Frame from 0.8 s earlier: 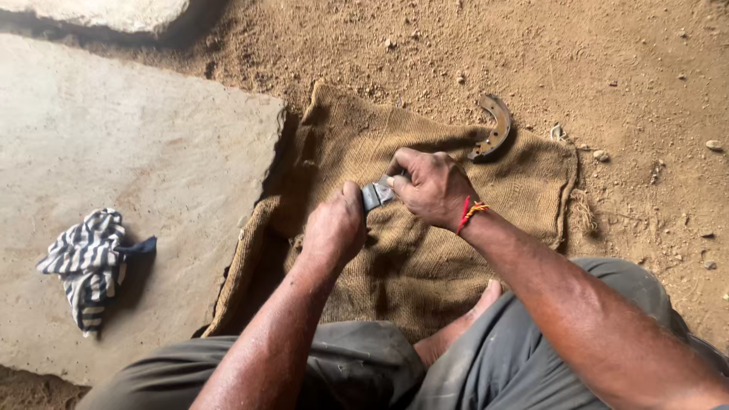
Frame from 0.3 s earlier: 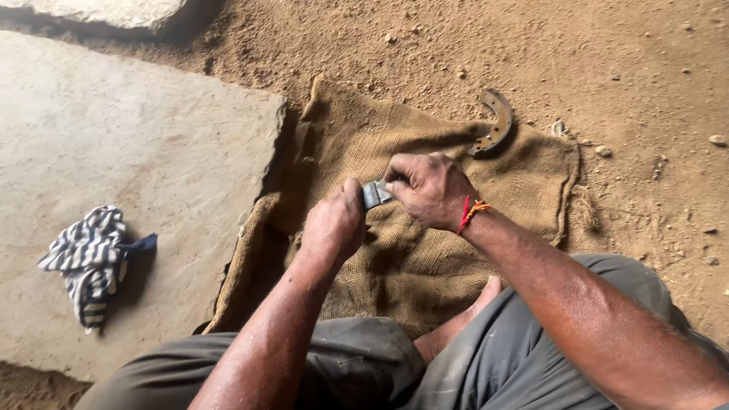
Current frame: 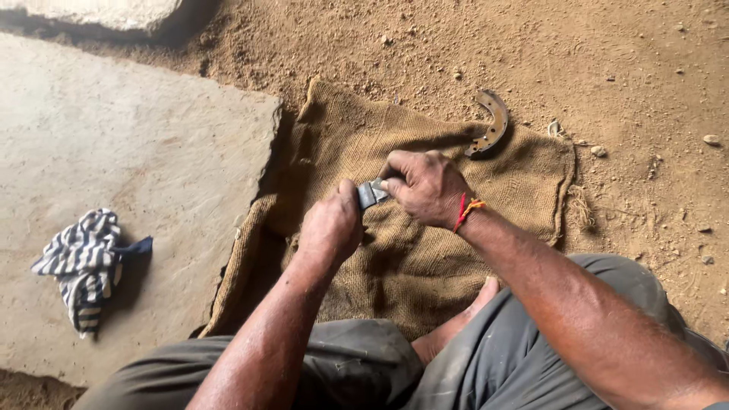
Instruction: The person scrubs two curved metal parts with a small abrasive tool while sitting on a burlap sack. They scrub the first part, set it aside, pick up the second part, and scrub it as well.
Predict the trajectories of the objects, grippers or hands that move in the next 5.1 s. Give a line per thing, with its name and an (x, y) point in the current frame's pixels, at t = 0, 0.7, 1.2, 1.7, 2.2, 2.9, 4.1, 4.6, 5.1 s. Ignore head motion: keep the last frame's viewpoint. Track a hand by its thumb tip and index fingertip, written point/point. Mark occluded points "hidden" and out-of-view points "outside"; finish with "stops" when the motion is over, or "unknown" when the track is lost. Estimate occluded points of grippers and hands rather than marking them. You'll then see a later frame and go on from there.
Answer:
curved metal brake shoe with gray lining: (366, 196) (364, 196) (366, 195) (364, 202) (365, 196) (363, 197) (358, 195) (360, 173) (358, 191)
small flat abrasive tool: (379, 187) (384, 179) (382, 175) (373, 181) (377, 169) (376, 189) (374, 186) (374, 146) (369, 159)
left hand: (364, 209)/(346, 200) (361, 210)/(344, 201) (374, 219)/(347, 207) (386, 221)/(350, 212) (360, 203)/(345, 201) (359, 207)/(343, 206) (357, 203)/(340, 201) (372, 193)/(341, 183) (393, 203)/(361, 189)
right hand: (384, 182)/(388, 181) (395, 171)/(394, 172) (392, 174)/(394, 175) (381, 181)/(380, 181) (386, 172)/(376, 164) (382, 185)/(374, 181) (386, 185)/(381, 183) (383, 144)/(377, 143) (382, 160)/(381, 159)

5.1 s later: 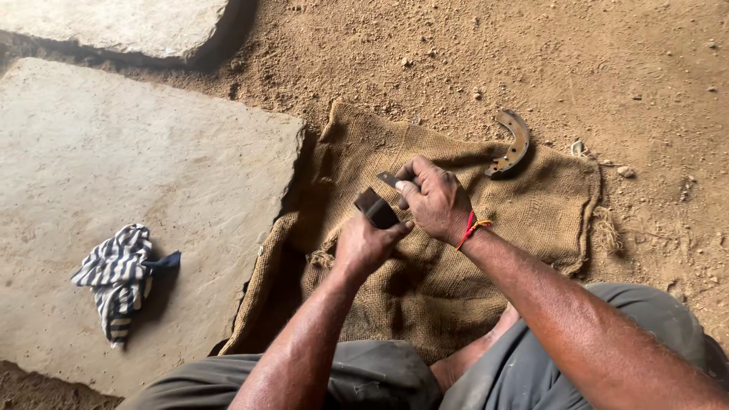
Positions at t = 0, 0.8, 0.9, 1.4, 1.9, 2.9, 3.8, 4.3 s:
curved metal brake shoe with gray lining: (378, 211) (374, 204) (371, 206) (379, 207) (380, 206) (381, 206) (380, 224) (385, 227)
small flat abrasive tool: (390, 180) (381, 190) (376, 197) (385, 196) (385, 188) (389, 187) (396, 205) (402, 205)
left hand: (413, 224)/(381, 209) (399, 218)/(392, 222) (397, 220)/(392, 225) (400, 225)/(393, 224) (397, 225)/(390, 228) (406, 226)/(395, 224) (395, 248)/(380, 231) (385, 244)/(382, 230)
right hand: (402, 182)/(401, 180) (391, 192)/(390, 190) (386, 197)/(387, 194) (389, 197)/(390, 198) (392, 190)/(395, 191) (400, 187)/(401, 185) (405, 205)/(406, 203) (411, 205)/(412, 207)

